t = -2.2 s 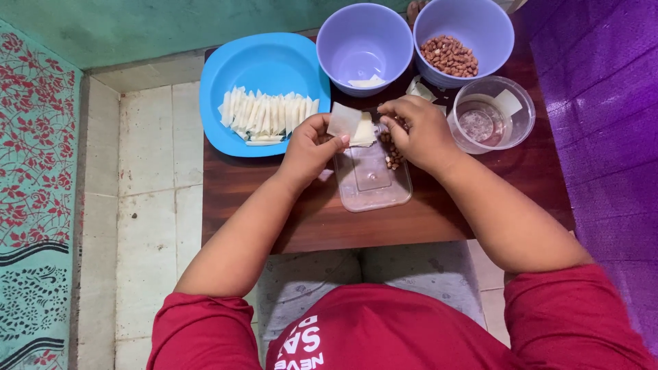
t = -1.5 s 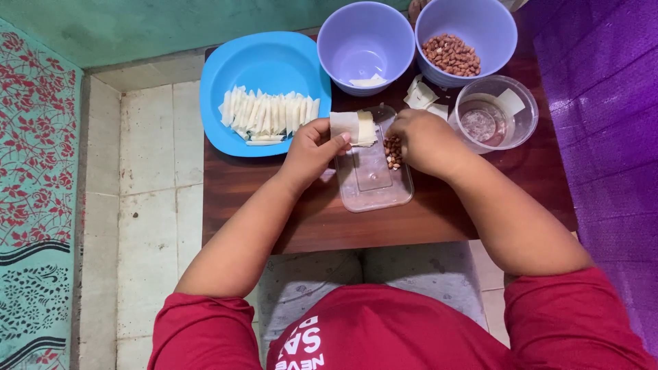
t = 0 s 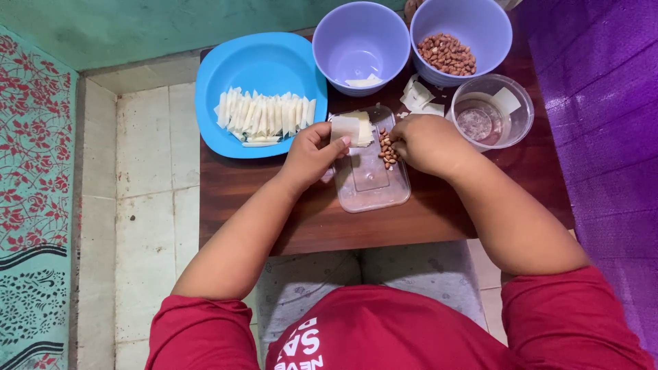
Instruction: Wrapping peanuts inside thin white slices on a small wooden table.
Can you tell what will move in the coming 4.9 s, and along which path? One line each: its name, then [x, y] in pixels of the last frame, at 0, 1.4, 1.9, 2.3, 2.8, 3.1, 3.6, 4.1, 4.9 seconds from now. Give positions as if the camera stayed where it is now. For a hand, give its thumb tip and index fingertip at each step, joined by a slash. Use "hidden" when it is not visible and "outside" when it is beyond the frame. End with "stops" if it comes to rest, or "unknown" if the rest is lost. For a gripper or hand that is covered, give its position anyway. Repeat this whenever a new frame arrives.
left hand: [347, 140]/[347, 135] [355, 150]/[356, 142] [349, 137]/[353, 136] [352, 146]/[353, 134] [352, 144]/[355, 131] [351, 141]/[356, 132] [354, 146]/[356, 133] [349, 139]/[351, 131] [349, 140]/[353, 131]
right hand: [397, 146]/[395, 142] [362, 146]/[362, 138] [357, 147]/[357, 143] [357, 144]/[355, 142] stops

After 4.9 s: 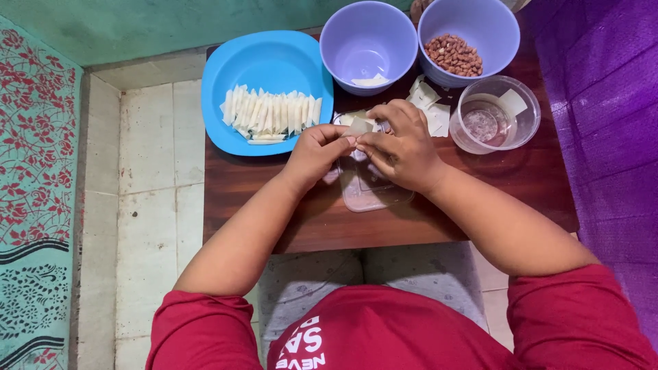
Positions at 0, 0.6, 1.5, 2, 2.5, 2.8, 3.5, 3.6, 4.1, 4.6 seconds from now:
right hand: [359, 142]/[361, 142] [360, 144]/[366, 143] [358, 143]/[363, 143] [361, 139]/[368, 139] [362, 136]/[366, 114] [368, 137]/[366, 135] [361, 145]/[360, 140] [359, 147]/[359, 140] [364, 144]/[366, 139] [440, 96]/[459, 50]

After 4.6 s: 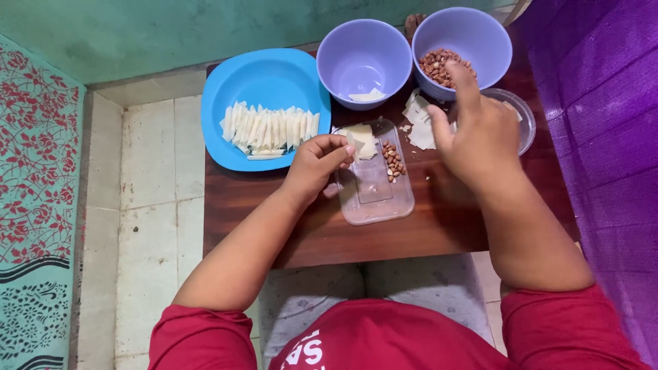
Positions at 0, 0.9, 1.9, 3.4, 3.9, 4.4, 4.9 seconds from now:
left hand: [351, 149]/[349, 149] [345, 145]/[346, 144] [353, 148]/[351, 146] [350, 145]/[346, 130] [348, 146]/[340, 119] [358, 158]/[350, 128] [356, 155]/[349, 142]
right hand: [434, 109]/[451, 65] [385, 151]/[382, 110] [355, 159]/[358, 146] [361, 153]/[361, 151] stops

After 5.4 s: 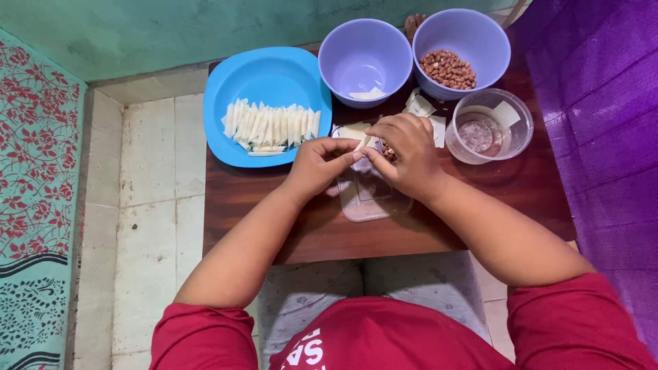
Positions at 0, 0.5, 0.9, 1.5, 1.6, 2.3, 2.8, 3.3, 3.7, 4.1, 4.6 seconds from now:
thin white wrapper slice: [363, 144] [359, 138] [359, 137] [355, 134] [355, 134] [245, 117] [247, 132] hidden hidden hidden hidden
left hand: [360, 154]/[360, 142] [352, 145]/[351, 135] [354, 145]/[350, 137] [350, 144]/[349, 136] [351, 144]/[349, 136] [244, 119]/[242, 114] [255, 132]/[256, 129] [285, 114]/[284, 107] [346, 149]/[346, 142] [356, 155]/[354, 135] [355, 144]/[356, 148]
right hand: [364, 148]/[368, 133] [362, 148]/[365, 140] [360, 148]/[357, 145] [362, 155]/[354, 135] [366, 152]/[359, 127] [359, 159]/[357, 142] [363, 155]/[359, 141] [369, 142]/[368, 137] [366, 151]/[366, 143] [364, 137]/[367, 142] [359, 146]/[365, 151]

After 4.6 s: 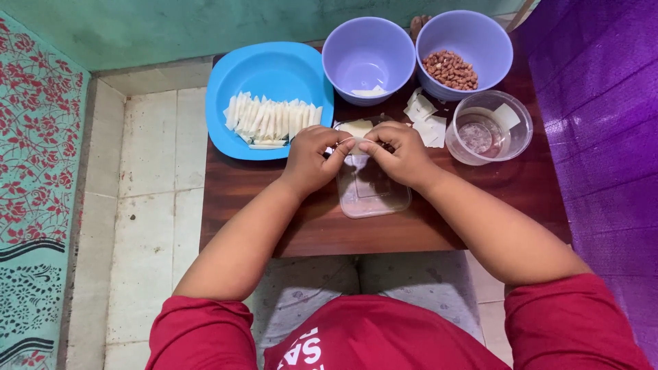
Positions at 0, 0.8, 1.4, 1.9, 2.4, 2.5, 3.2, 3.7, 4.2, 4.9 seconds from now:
thin white wrapper slice: [356, 143] [369, 147] [361, 144] [343, 136] [344, 135] [345, 135] [351, 137] [354, 140] stops
left hand: [354, 141]/[356, 145] [357, 158]/[355, 152] [364, 162]/[358, 155] [355, 154]/[353, 140] [353, 153]/[352, 140] [353, 150]/[352, 138] [357, 161]/[351, 160] [358, 159]/[352, 165] [357, 153]/[364, 155] [356, 153]/[361, 144]
right hand: [359, 144]/[364, 148] [365, 142]/[369, 142] [369, 146]/[372, 129] [401, 142]/[393, 139] [404, 144]/[399, 144] [406, 144]/[398, 145] [397, 155]/[397, 153] [384, 162]/[388, 159] [363, 158]/[366, 152] [358, 154]/[362, 152]

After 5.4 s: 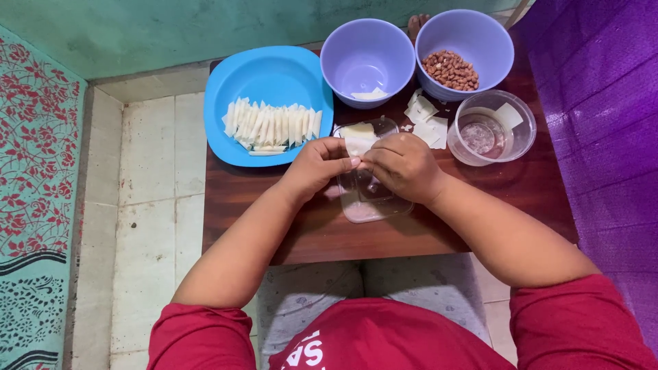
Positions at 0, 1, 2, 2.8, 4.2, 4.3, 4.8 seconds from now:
left hand: [360, 163]/[364, 149] [356, 159]/[357, 159] [357, 153]/[359, 149] [353, 150]/[356, 151] stops

